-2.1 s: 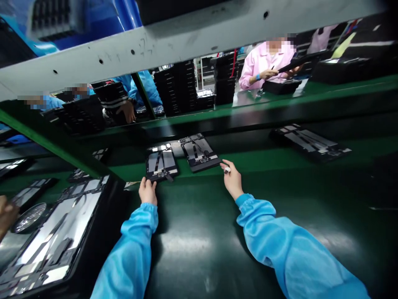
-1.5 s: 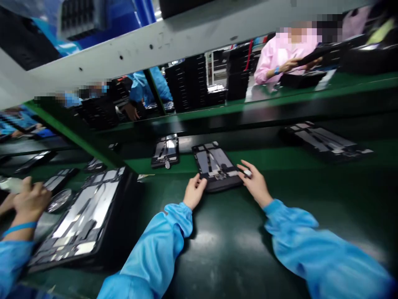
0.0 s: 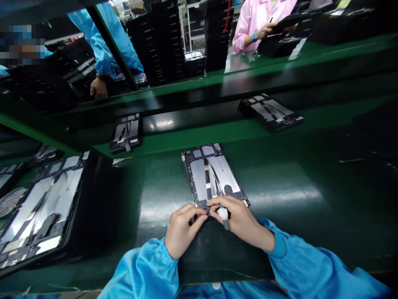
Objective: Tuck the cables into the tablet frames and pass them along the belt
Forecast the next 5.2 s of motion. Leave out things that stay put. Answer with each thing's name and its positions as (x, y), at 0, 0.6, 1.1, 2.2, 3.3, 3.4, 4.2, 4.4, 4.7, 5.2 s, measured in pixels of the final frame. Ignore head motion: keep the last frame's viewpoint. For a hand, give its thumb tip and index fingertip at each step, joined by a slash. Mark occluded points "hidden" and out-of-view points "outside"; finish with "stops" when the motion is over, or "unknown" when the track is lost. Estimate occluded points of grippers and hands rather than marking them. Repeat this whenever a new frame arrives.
black tweezers with white wrap: (224, 216) (219, 217) (227, 217) (234, 223) (249, 220) (257, 207) (218, 187) stops
left hand: (205, 215)/(206, 215) (196, 224)/(205, 214) (200, 225)/(208, 214) (197, 224)/(205, 217) (226, 250)/(236, 244) (225, 249)/(235, 244) (199, 222)/(204, 218) (199, 223)/(204, 218) (199, 223)/(204, 218) (197, 224)/(207, 216)
right hand: (213, 211)/(207, 207) (217, 211)/(204, 208) (219, 211)/(208, 203) (222, 222)/(214, 219) (237, 220)/(243, 227) (238, 209)/(244, 216) (206, 197)/(212, 197) stops

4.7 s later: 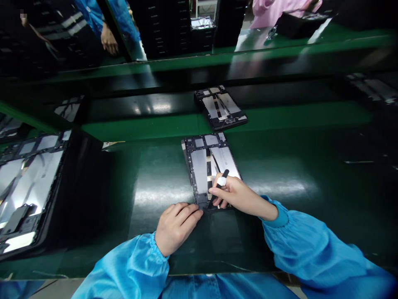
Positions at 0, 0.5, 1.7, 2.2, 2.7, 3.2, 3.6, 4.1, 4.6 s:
open tablet frame with cables: (211, 170) (211, 170) (211, 170) (211, 170) (230, 179) (226, 137) (223, 99) stops
open tablet frame with cables: (221, 106) (221, 106) (221, 106) (221, 106) (221, 106) (221, 106) (176, 99) (198, 162) (216, 175)
black tweezers with white wrap: (221, 182) (222, 181) (238, 189) (240, 189) (282, 195) (287, 176) (200, 126) (231, 176) (259, 199)
left hand: (197, 216)/(202, 212) (195, 218)/(205, 210) (194, 215)/(207, 207) (198, 214)/(211, 206) (211, 198)/(206, 175) unknown
right hand: (207, 190)/(213, 192) (207, 189)/(213, 192) (223, 192)/(228, 195) (227, 190)/(232, 196) (277, 182)/(270, 187) (272, 163)/(267, 152) (199, 125)/(197, 119) (219, 183)/(221, 163) (239, 199)/(241, 179)

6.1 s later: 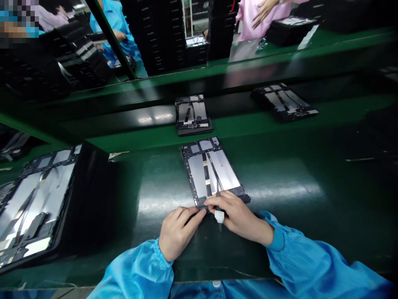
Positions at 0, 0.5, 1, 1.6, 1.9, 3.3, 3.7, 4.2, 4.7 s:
black tweezers with white wrap: (220, 217) (220, 214) (249, 217) (246, 209) (238, 218) (247, 224) (235, 192) (224, 183) (218, 183)
left hand: (198, 219)/(205, 211) (197, 220)/(206, 213) (199, 219)/(207, 210) (197, 220)/(207, 210) (196, 221)/(205, 214) (219, 250)/(231, 248) (205, 236)/(215, 231) (198, 221)/(204, 215) (198, 220)/(203, 215)
right hand: (217, 208)/(204, 205) (215, 207)/(204, 202) (231, 210)/(219, 202) (229, 206)/(229, 210) (223, 216)/(218, 214) (233, 227)/(238, 233) (218, 199)/(226, 202) (211, 191)/(217, 194) (205, 193)/(211, 192)

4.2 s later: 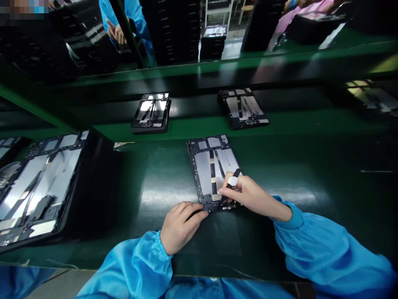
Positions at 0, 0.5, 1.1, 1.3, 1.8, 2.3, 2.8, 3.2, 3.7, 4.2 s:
open tablet frame with cables: (216, 172) (216, 172) (216, 172) (216, 172) (216, 172) (216, 172) (216, 172) (220, 171) (180, 180) (148, 113)
black tweezers with white wrap: (232, 182) (225, 181) (225, 181) (225, 181) (241, 182) (242, 188) (241, 188) (263, 183) (239, 181) (214, 135)
left hand: (201, 218)/(208, 213) (201, 216)/(207, 212) (201, 217)/(207, 213) (202, 216)/(208, 212) (200, 217)/(211, 210) (200, 215)/(210, 210) (203, 214)/(214, 207) (201, 214)/(210, 209) (157, 205)/(151, 187) (136, 126)/(131, 125)
right hand: (217, 190)/(223, 192) (210, 190)/(217, 191) (210, 190)/(216, 191) (210, 190)/(217, 191) (223, 185)/(229, 190) (226, 191)/(231, 196) (225, 191)/(231, 196) (248, 179)/(250, 184) (229, 176)/(217, 175) (212, 134)/(210, 125)

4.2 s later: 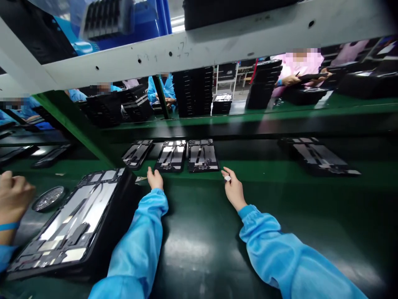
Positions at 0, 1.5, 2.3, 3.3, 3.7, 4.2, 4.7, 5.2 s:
open tablet frame with cables: (171, 155) (143, 164) stops
open tablet frame with cables: (203, 155) (233, 220) stops
black tweezers with white wrap: (227, 178) (244, 273) (234, 275) (259, 285) (272, 287) (269, 289) outside (275, 267)
left hand: (160, 164)/(156, 163) (223, 268)/(224, 265) (210, 273)/(221, 264) (211, 273)/(222, 265) (208, 273)/(220, 267) (212, 283)/(222, 275) outside outside
right hand: (224, 176)/(223, 168) (230, 262)/(221, 256) (241, 272)/(216, 258) (241, 276)/(235, 272) (251, 275)/(242, 269) (247, 283)/(242, 281) outside (254, 267)/(260, 278)

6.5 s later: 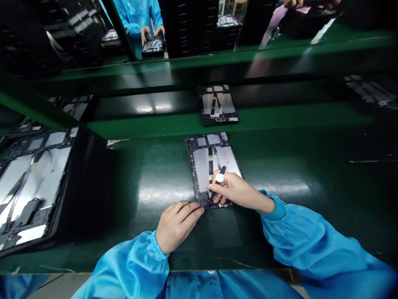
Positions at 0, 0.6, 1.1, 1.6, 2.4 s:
open tablet frame with cables: (214, 169) (214, 169) (214, 169) (214, 169) (234, 172)
black tweezers with white wrap: (220, 179) (238, 181) (237, 185) (236, 184) (289, 183)
left hand: (198, 215)/(203, 210) (196, 212)/(207, 207) (196, 213)/(207, 207) (197, 213)/(209, 206) (225, 207)/(229, 196)
right hand: (206, 188)/(212, 188) (223, 184)/(228, 190) (223, 188)/(227, 194) (222, 187)/(226, 193) (276, 171)/(272, 176)

